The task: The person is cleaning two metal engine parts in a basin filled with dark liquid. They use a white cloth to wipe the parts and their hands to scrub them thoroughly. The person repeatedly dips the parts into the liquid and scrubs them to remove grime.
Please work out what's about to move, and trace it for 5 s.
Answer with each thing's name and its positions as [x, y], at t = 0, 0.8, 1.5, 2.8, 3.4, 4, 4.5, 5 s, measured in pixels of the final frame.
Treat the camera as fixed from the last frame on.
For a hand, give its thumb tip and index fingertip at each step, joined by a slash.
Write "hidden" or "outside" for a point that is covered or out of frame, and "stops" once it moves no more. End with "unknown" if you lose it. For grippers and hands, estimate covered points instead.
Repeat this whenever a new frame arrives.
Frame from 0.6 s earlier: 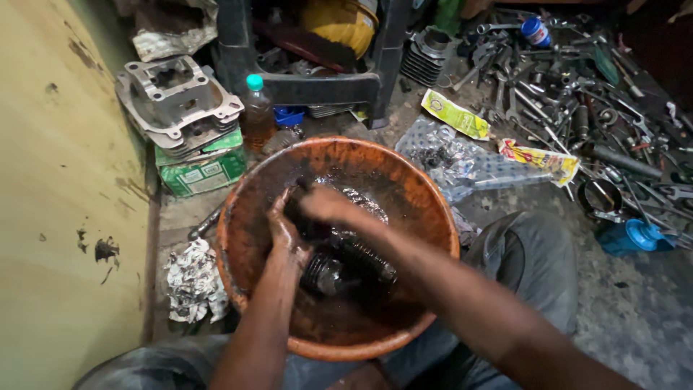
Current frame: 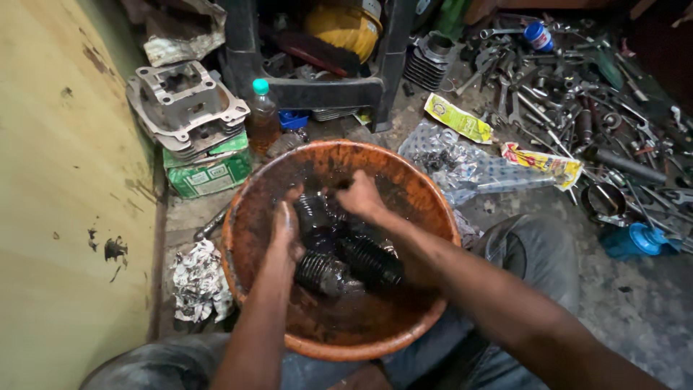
black ribbed cylindrical part: [313, 216] [297, 217] [312, 226] [318, 228] [319, 221] [303, 220] [295, 214] [322, 209]
small dark scrubbing rag: [342, 186] [300, 198] [304, 191] hidden hidden [345, 196] [299, 198] [330, 187]
left hand: [300, 187]/[313, 192] [298, 196]/[306, 197] [296, 193]/[303, 191] [293, 192]/[305, 190] [321, 213]/[318, 212] [285, 193]/[302, 191] [294, 193]/[303, 191] [309, 196]/[309, 195]
right hand: [329, 190]/[344, 185] [293, 221]/[303, 218] [303, 198]/[306, 200] [314, 192]/[308, 201] [328, 182]/[329, 191] [336, 191]/[343, 196] [293, 206]/[294, 192] [326, 183]/[328, 188]

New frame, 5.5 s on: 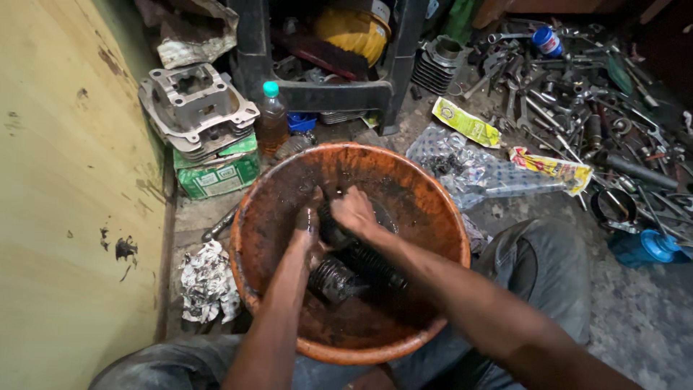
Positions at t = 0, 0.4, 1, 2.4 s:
black ribbed cylindrical part: [329, 225] [326, 222] [310, 218] [312, 198]
left hand: [325, 192]/[328, 199] [310, 190]/[322, 194] [286, 191]/[307, 191] [312, 187]/[311, 182]
right hand: [339, 203]/[346, 200] [338, 202]/[345, 204] [337, 190]/[325, 197] [340, 211]/[338, 209]

